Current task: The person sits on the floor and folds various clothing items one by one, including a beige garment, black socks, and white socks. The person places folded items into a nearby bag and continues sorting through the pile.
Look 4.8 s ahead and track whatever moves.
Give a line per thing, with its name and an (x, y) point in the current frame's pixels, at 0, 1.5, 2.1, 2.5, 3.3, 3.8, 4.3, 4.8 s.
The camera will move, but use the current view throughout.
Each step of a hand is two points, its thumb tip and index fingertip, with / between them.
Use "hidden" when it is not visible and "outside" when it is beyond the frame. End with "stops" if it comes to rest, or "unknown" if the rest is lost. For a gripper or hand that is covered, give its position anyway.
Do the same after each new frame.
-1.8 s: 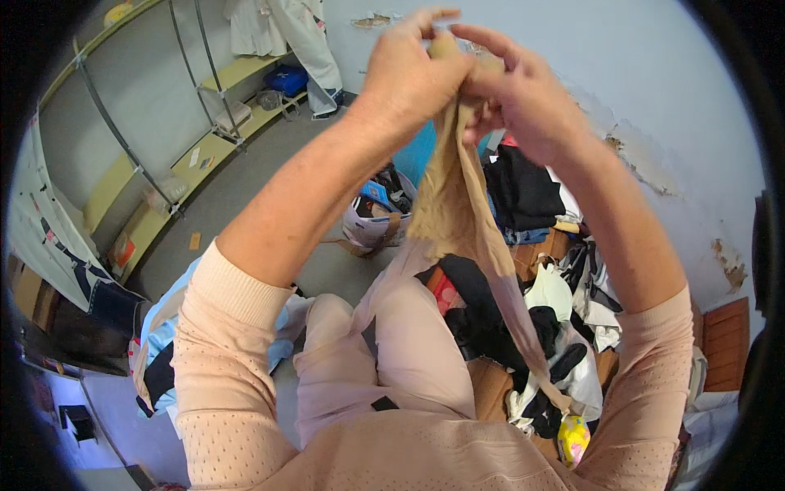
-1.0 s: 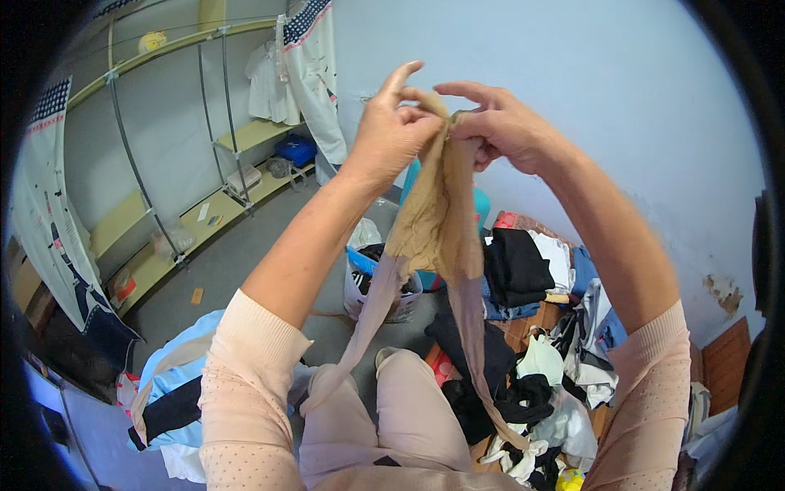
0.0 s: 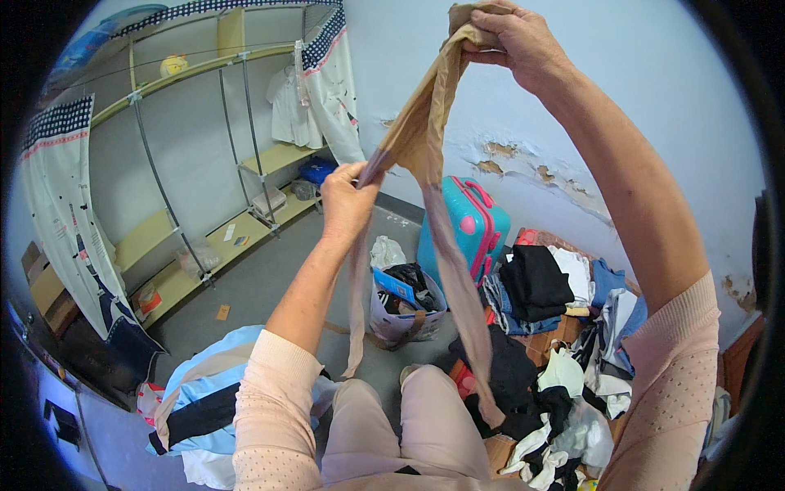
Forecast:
beige pantyhose: (415, 141) (419, 209) (390, 275) (394, 279) (475, 333) (438, 353) (432, 333) (447, 373)
left hand: (379, 175)/(375, 164) (404, 231)/(416, 235) (386, 234)/(395, 213) (408, 252)/(424, 231) (406, 335)/(402, 317) (372, 286)/(379, 273) (349, 267)/(350, 250) (451, 397)/(446, 381)
right hand: (472, 15)/(465, 15) (549, 16)/(540, 16) (491, 348)/(482, 329) (412, 357)/(432, 309) (520, 320)/(512, 313) (475, 398)/(472, 376) (500, 353)/(474, 358) (458, 372)/(451, 356)

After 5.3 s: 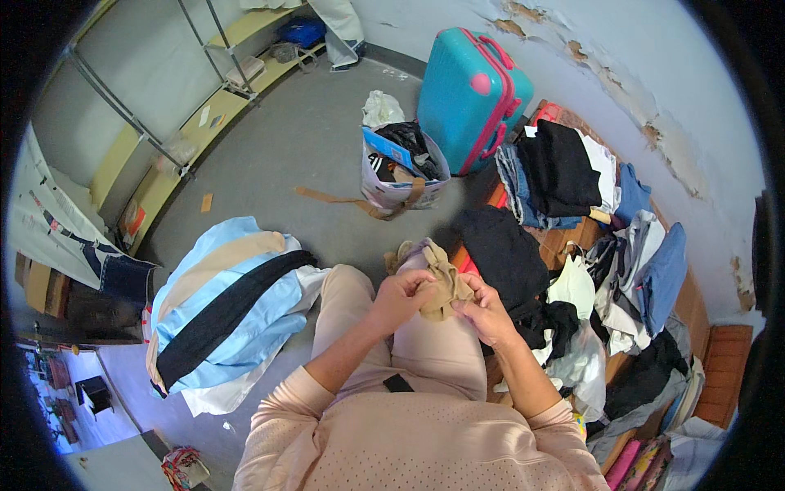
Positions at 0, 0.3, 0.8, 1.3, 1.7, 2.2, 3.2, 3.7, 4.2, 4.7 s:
beige pantyhose: (442, 285) (433, 289) (454, 247) (544, 221) (371, 208) (404, 287) (438, 361) (480, 341) (485, 356) (482, 358)
left hand: (435, 295)/(433, 282) (437, 310)/(431, 285) (434, 307)/(429, 266) (403, 236)/(413, 226) (366, 169)/(389, 155) (397, 277)/(465, 233) (455, 327)/(461, 314) (492, 330)/(498, 328) (481, 359)/(495, 339) (492, 355)/(496, 339)
right hand: (455, 304)/(450, 276) (451, 295)/(446, 278) (498, 250)/(483, 230) (677, 238)/(668, 179) (476, 292)/(486, 240) (423, 277)/(416, 265) (440, 358)/(449, 331) (468, 354)/(479, 335) (475, 367)/(478, 354) (474, 369)/(481, 355)

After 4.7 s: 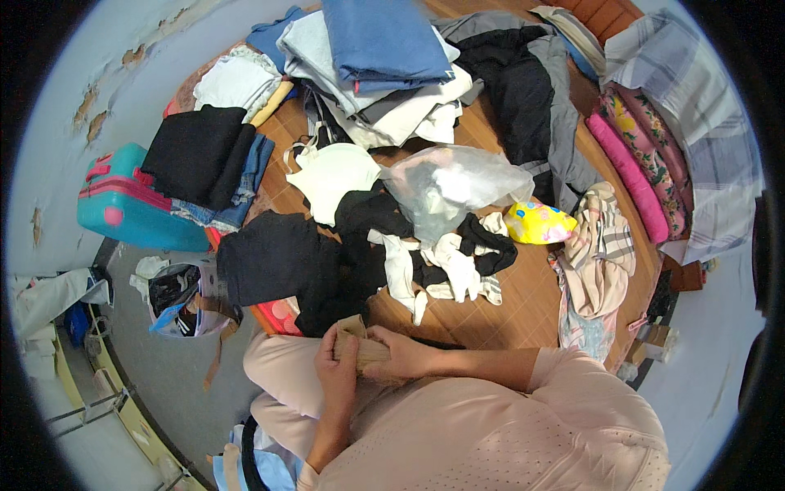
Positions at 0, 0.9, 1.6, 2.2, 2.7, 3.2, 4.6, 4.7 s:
beige pantyhose: (361, 349) (499, 174) (391, 379) hidden hidden hidden hidden hidden
translucent plastic bag: (450, 188) (450, 188) (433, 265) (441, 266) (482, 227) (485, 184) (398, 265) (398, 265)
knotted white socks: (400, 273) (400, 273) (400, 273) (400, 273) (400, 273) (400, 273) (366, 346) (365, 348)
left hand: (359, 340)/(346, 321) (353, 332)/(353, 314) (385, 329)/(388, 310) (418, 335)/(425, 316) (470, 322)/(477, 304) (421, 307)/(430, 289) (367, 349)/(366, 328) (363, 351)/(362, 332)
right hand: (364, 372)/(364, 335) (490, 190)/(493, 178) (413, 372)/(379, 356) (440, 271)/(438, 251) (472, 222)/(472, 212) (490, 199)/(488, 187) (439, 292)/(434, 271) (423, 305)/(410, 281)

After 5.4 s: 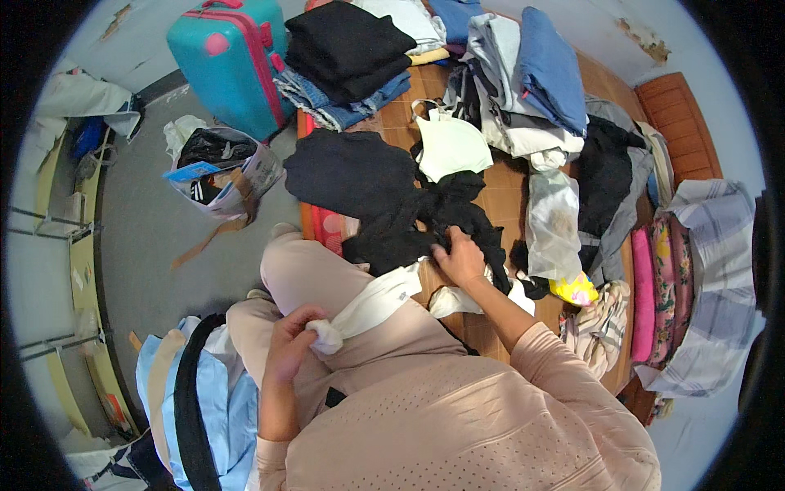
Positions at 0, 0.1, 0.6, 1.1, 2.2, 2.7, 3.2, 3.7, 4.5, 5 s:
knotted white socks: (365, 309) (362, 309) (353, 319) stops
long black sock: (472, 233) (474, 232) (474, 249) (480, 257) (417, 224) (400, 229) (417, 227) (434, 230) (306, 265) (310, 264)
left hand: (314, 338)/(322, 314) (304, 344)/(311, 320) (403, 280)/(401, 226) (404, 296)/(416, 277) (311, 229)/(305, 201) (280, 239)/(267, 211) (281, 232)/(280, 209) (320, 237)/(310, 210) (258, 298)/(246, 276) (259, 297)/(252, 284)
right hand: (443, 247)/(453, 236) (450, 243)/(454, 235) (481, 230)/(476, 241) (558, 204)/(542, 204) (538, 220)/(528, 205) (524, 201)/(518, 201) (547, 190)/(533, 198) (563, 192)/(552, 197) (457, 191)/(459, 193) (479, 223)/(485, 217)

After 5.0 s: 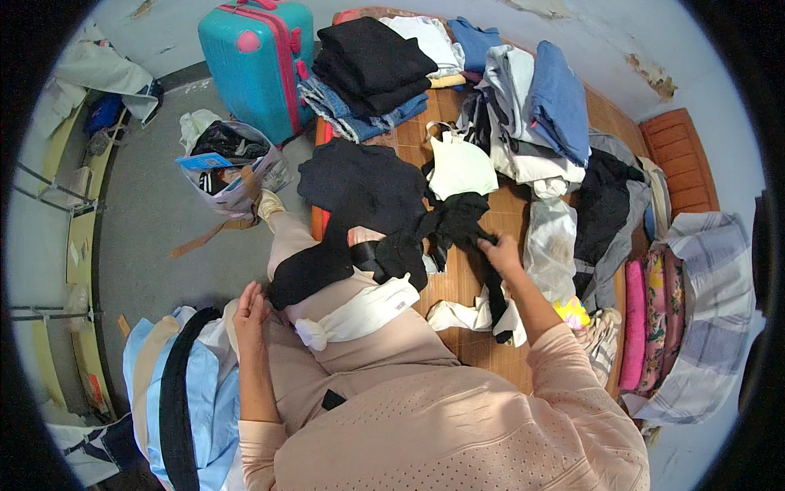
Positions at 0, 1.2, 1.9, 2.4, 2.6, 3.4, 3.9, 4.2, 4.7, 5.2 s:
black sock: (469, 227) (487, 245) (418, 284) (400, 293) (400, 300) (399, 247) (412, 261) (401, 257) (404, 250) (404, 234)
black sock: (497, 301) (497, 301) (497, 301) (497, 301) (472, 259) (549, 267) (439, 337) (382, 310) (369, 330) (358, 351)
left hand: (259, 295)/(253, 282) (403, 297)/(400, 262) (413, 296)/(426, 287) (394, 285)/(404, 280) (395, 287)/(403, 281) (360, 230)/(398, 224) (403, 247)/(428, 240) (410, 252)/(420, 242) (406, 246)/(419, 232) (400, 239)/(397, 214)
right hand: (478, 242)/(484, 237) (521, 232)/(513, 220) (445, 298)/(448, 290) (481, 251)/(487, 252) (477, 252)/(482, 253) (535, 210)/(530, 211) (435, 231)/(437, 224) (445, 248)/(445, 230) (451, 249)/(450, 243) (479, 254)/(481, 248)

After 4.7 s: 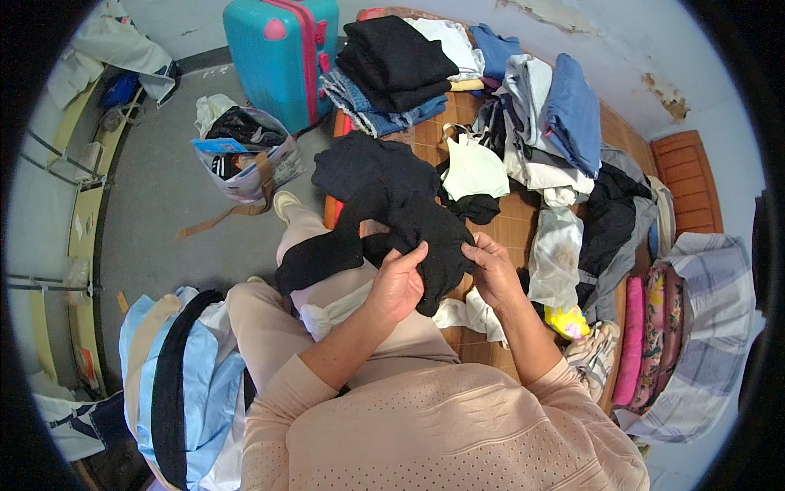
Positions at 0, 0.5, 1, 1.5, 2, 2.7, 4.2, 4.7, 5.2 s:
black sock: (417, 245) (419, 230) (418, 258) stops
black sock: (446, 260) (461, 252) (490, 301) (478, 309) (459, 315) (358, 310) (401, 298) (417, 297) (417, 297)
left hand: (421, 240)/(434, 228) (416, 232)/(414, 208) (438, 300)/(439, 287) (418, 312)/(425, 303) (386, 313)/(392, 299) (299, 350)/(295, 334) (375, 324)/(361, 281) (365, 319)/(358, 281) (393, 318)/(400, 285)
right hand: (464, 248)/(463, 242) (490, 255)/(493, 249) (508, 295)/(508, 292) (485, 305)/(482, 305) (459, 309)/(452, 312) (368, 283)/(358, 275) (446, 275)/(438, 279) (527, 307)/(537, 298) (540, 274)/(531, 275)

